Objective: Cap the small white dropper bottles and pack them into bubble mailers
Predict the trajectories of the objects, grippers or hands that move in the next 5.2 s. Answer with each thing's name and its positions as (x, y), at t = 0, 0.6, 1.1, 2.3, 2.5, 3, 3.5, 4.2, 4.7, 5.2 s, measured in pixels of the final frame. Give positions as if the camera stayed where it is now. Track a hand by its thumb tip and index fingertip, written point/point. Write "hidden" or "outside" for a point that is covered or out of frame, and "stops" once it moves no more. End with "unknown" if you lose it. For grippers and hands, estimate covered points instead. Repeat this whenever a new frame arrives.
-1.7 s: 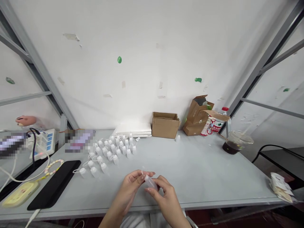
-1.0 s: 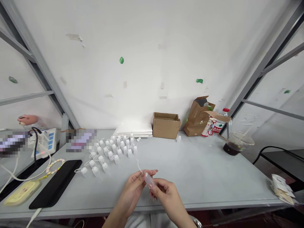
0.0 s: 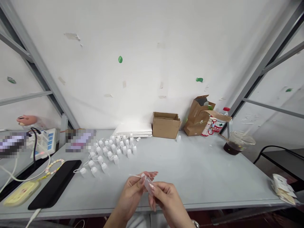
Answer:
small translucent dropper bottle: (148, 184) (147, 184) (148, 182) (148, 178) (147, 176) (148, 179) (148, 180) (128, 178) (124, 188) (133, 176)
white dropper nozzle cap: (138, 139) (138, 139) (138, 139) (138, 139) (138, 139) (138, 139) (138, 139) (138, 139) (136, 140) (150, 157)
left hand: (145, 177)/(149, 184) (144, 173)/(148, 173) (144, 174)/(149, 174) (144, 168)/(148, 167) (140, 165)/(148, 167) (145, 171)/(152, 173) (144, 172)/(151, 172) (132, 180)/(129, 169) (130, 190)/(129, 182) (139, 176)/(138, 173)
right hand: (150, 184)/(146, 198) (144, 192)/(145, 182) (151, 182)/(146, 184) (148, 182)/(147, 177) (149, 181)/(146, 183) (149, 183)/(146, 186) (150, 184)/(146, 187) (150, 154)/(147, 154) (137, 140)/(136, 140) (151, 153)/(148, 153)

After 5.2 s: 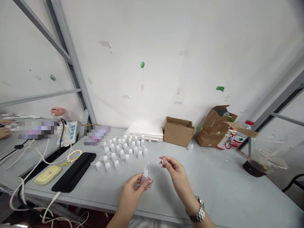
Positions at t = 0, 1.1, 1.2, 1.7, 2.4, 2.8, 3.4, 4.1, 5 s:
small translucent dropper bottle: (144, 178) (155, 185) (154, 186) (156, 186) (155, 185) (150, 183) (151, 184) (153, 187) (153, 188)
white dropper nozzle cap: (164, 162) (161, 183) (161, 185) (161, 185) (160, 183) (156, 179) (157, 179) (158, 182) (159, 184)
left hand: (151, 180)/(149, 176) (155, 188)/(158, 177) (155, 188)/(157, 178) (155, 188)/(158, 178) (154, 186)/(161, 179) (155, 185)/(154, 177) (155, 187)/(154, 178) (156, 189)/(155, 180) (156, 190)/(156, 181)
right hand: (164, 158)/(160, 157) (160, 184)/(159, 186) (161, 186)/(157, 183) (161, 186)/(159, 185) (159, 181)/(166, 196) (171, 171)/(167, 180) (166, 175)/(169, 184) (166, 175)/(166, 184) (165, 176)/(167, 187)

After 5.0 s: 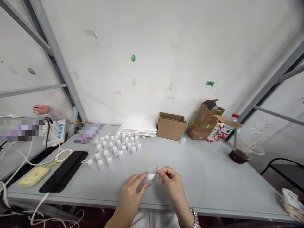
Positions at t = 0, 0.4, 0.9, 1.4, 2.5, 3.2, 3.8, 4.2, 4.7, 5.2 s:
small translucent dropper bottle: (146, 181) (147, 182) (145, 178) (124, 165) (121, 164) stops
small translucent dropper bottle: (182, 141) (182, 141) (182, 141) (183, 141) (142, 168) (142, 168) (142, 168) (142, 167) (149, 165) (152, 168)
white dropper nozzle cap: (152, 176) (152, 178) (147, 175) (127, 161) (121, 161) stops
thin white cap tether: hidden hidden hidden hidden (146, 145) (158, 150) (161, 157) (159, 158) (160, 160) (160, 161)
small translucent dropper bottle: (101, 164) (101, 164) (101, 164) (101, 164) (101, 164) (92, 172) (103, 171) stops
left hand: (149, 182)/(149, 174) (151, 184)/(150, 176) (146, 176)/(148, 172) (126, 164)/(125, 161) (127, 186)/(120, 175) (91, 174)/(85, 172) (105, 172)/(97, 167) (145, 172)/(142, 160) (146, 166)/(148, 163) (150, 172)/(151, 166)
right hand: (158, 168)/(159, 178) (157, 169)/(157, 178) (148, 174)/(146, 176) (180, 138)/(183, 141) (150, 147)/(146, 144) (163, 151)/(163, 153) (166, 156)/(162, 154) (160, 155)/(159, 160) (158, 159)/(158, 166) (159, 161)/(156, 167)

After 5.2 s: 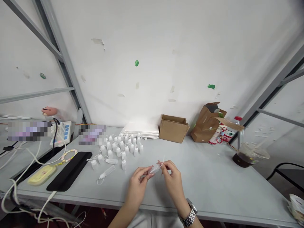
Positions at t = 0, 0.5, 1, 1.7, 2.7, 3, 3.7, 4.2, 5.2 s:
small translucent dropper bottle: (155, 169) (155, 171) (156, 171) (152, 174) (150, 177) (147, 177) (147, 178) (148, 180) (146, 175)
thin white cap tether: (162, 162) (162, 163) (164, 161) (144, 162) (141, 164) (143, 161) (148, 162) (147, 167) (141, 162)
left hand: (152, 173)/(153, 167) (153, 174)/(154, 164) (154, 173)/(149, 158) (150, 167)/(153, 165) (146, 167)/(153, 168) (144, 167)/(150, 167) (144, 166)/(150, 167) (147, 167)/(154, 171) (142, 163)/(150, 165)
right hand: (161, 162)/(159, 169) (162, 164)/(156, 166) (156, 175)/(154, 174) (153, 178)/(151, 173) (149, 181)/(148, 180) (148, 178)/(146, 184) (150, 175)/(143, 182) (152, 179)/(146, 185) (150, 176)/(143, 183)

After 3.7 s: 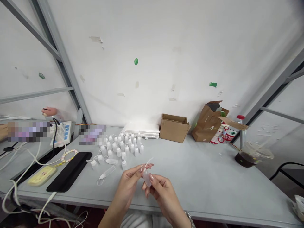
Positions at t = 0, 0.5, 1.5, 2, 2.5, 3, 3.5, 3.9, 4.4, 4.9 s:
small translucent dropper bottle: (147, 179) (148, 181) (146, 177) (148, 180) (148, 182) (129, 171) (133, 176) (135, 174) (136, 172) (151, 176)
thin white cap tether: (148, 163) (147, 169) (141, 163) (136, 169) (137, 170) (122, 165) (136, 166) (137, 161) (140, 159) (158, 167)
white dropper nozzle cap: hidden hidden hidden hidden hidden hidden hidden (147, 139) (153, 143) (156, 172)
left hand: (144, 167)/(150, 168) (147, 168)/(154, 172) (142, 164)/(150, 166) (146, 171)/(153, 171) (145, 171)/(152, 173) (133, 171)/(134, 165) (137, 178)/(138, 172) (138, 177)/(138, 169) (140, 175)/(139, 168) (150, 180)/(146, 164)
right hand: (150, 176)/(143, 184) (152, 180)/(147, 187) (150, 178)/(143, 185) (154, 180)/(148, 190) (155, 181)/(146, 191) (152, 156)/(147, 164) (143, 141)/(143, 137) (148, 140)/(147, 139) (153, 142)/(151, 141) (156, 173)/(153, 172)

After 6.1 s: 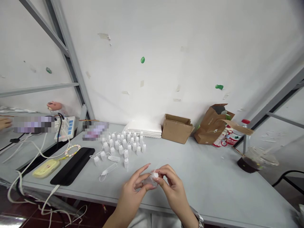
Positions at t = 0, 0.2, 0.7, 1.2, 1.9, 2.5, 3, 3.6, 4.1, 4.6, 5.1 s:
thin white cap tether: (155, 171) (161, 174) (162, 177) (164, 174) (163, 181) (167, 182) (163, 169) (165, 171) (164, 170) (158, 168) (161, 171)
white dropper nozzle cap: (155, 175) (155, 177) (159, 179) (159, 181) (159, 183) (160, 181) (157, 176) (160, 180) (160, 181) (156, 176) (156, 180)
left hand: (153, 182)/(149, 165) (151, 183)/(148, 165) (149, 182)/(154, 166) (149, 183)/(155, 165) (150, 185)/(154, 164) (150, 182)/(153, 164) (148, 179)/(151, 160) (152, 183)/(152, 163) (150, 184)/(151, 161) (150, 178)/(148, 163) (154, 184)/(146, 164)
right hand: (156, 176)/(153, 174) (157, 178)/(152, 176) (163, 181)/(158, 187) (161, 180)/(160, 187) (168, 183)/(158, 183) (164, 181)/(161, 185) (158, 176)/(158, 179) (160, 179)/(161, 185) (162, 183)/(162, 188) (163, 170)/(162, 189) (167, 165)/(163, 168)

